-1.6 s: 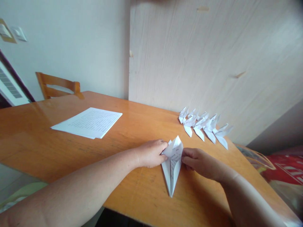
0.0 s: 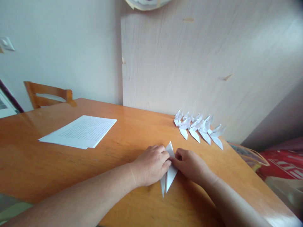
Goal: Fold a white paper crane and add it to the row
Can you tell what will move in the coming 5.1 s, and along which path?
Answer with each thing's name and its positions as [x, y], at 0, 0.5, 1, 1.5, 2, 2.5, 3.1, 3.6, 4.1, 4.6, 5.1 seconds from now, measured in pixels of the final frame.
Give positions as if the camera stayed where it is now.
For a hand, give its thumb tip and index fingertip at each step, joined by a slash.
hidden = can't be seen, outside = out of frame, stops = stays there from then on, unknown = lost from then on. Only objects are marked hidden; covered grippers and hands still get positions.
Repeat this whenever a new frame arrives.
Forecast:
partly folded white paper crane: [169, 169] [168, 172] [167, 163] [164, 156] stops
left hand: [171, 163]/[168, 164] [169, 177]/[169, 170] [162, 174]/[167, 172] [154, 156]/[163, 158] [162, 156]/[166, 153] [162, 160]/[166, 153] [157, 154]/[163, 152] [158, 152]/[164, 154] [155, 151]/[160, 154] [154, 152]/[163, 154] [158, 152]/[161, 152]
right hand: [173, 159]/[178, 163] [175, 157]/[167, 148] [177, 158]/[171, 150] [176, 163]/[178, 168] [172, 166]/[175, 171] [172, 166]/[172, 162] [171, 163]/[165, 163] [171, 157]/[163, 152] [170, 156]/[162, 154] [173, 158]/[163, 153] [169, 153]/[170, 158]

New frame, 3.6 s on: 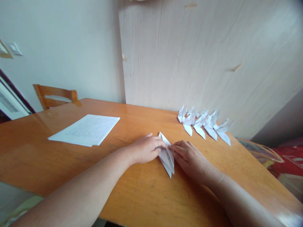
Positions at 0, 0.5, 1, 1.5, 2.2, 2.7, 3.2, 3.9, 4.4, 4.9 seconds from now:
left hand: [161, 149]/[167, 151] [159, 148]/[163, 151] [157, 149]/[167, 150] [162, 149]/[164, 149] [159, 150]/[162, 151] [156, 152]/[161, 154] unknown
right hand: [175, 153]/[167, 149] [174, 153]/[166, 151] [177, 155]/[167, 150] [172, 150]/[173, 154] [172, 150]/[173, 155] [175, 156]/[170, 157] [175, 158]/[170, 158] [176, 163]/[169, 161] [179, 167]/[171, 165] [178, 169]/[171, 170]

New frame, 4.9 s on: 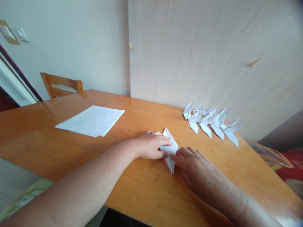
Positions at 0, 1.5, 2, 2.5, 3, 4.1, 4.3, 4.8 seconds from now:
left hand: [168, 156]/[173, 149] [175, 166]/[175, 146] stops

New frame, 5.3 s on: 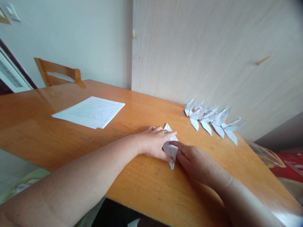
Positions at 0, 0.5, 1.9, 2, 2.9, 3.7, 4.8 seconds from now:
left hand: [176, 163]/[178, 134] [171, 156]/[175, 140] [172, 158]/[175, 141] [172, 158]/[175, 142] [172, 158]/[175, 140] [171, 157]/[175, 140] [164, 145]/[174, 136]
right hand: [178, 153]/[171, 148] [181, 160]/[173, 162] [182, 162]/[176, 165] [184, 157]/[176, 155] [182, 170]/[178, 174] [185, 179]/[184, 182] [175, 158]/[175, 165]

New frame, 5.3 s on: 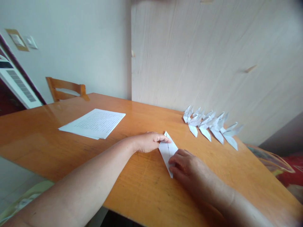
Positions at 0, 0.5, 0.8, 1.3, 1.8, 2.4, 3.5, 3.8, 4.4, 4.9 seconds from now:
partly folded white paper crane: [169, 152] [168, 151] [169, 152] [170, 152] [176, 146] [177, 136] [173, 160] [174, 165] [177, 158] [176, 150]
left hand: [160, 147]/[172, 145] [163, 146]/[168, 143] [160, 147]/[167, 147] [159, 148]/[169, 144] [170, 146]/[175, 142] [176, 138]/[176, 137] [175, 133]/[170, 140] [175, 132]/[172, 139] [175, 132]/[175, 144] [178, 145]/[180, 143]
right hand: [174, 167]/[174, 174] [176, 164]/[173, 170] [186, 154]/[177, 146] [181, 151]/[172, 147] [186, 142]/[180, 143] [187, 142]/[182, 143] [178, 149]/[179, 159] [178, 151]/[180, 163] [183, 144]/[182, 156] [184, 142]/[185, 154]

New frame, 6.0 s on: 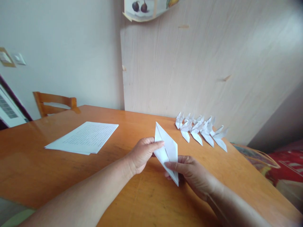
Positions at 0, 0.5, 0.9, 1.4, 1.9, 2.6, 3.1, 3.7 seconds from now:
partly folded white paper crane: [167, 151] [160, 141] [158, 140] [156, 137] [154, 135] [165, 145] [166, 154] [166, 157]
left hand: [165, 143]/[167, 145] [159, 136]/[160, 139] [156, 134]/[158, 136] [154, 132]/[156, 133] [152, 129]/[154, 131] [162, 139]/[164, 143] [157, 134]/[155, 140] [152, 131]/[150, 134]
right hand: [167, 163]/[167, 171] [167, 167]/[170, 176] [171, 168]/[168, 173] [171, 169]/[166, 169] [171, 167]/[171, 172] [173, 151]/[166, 152] [169, 161]/[163, 161] [170, 163]/[162, 163]

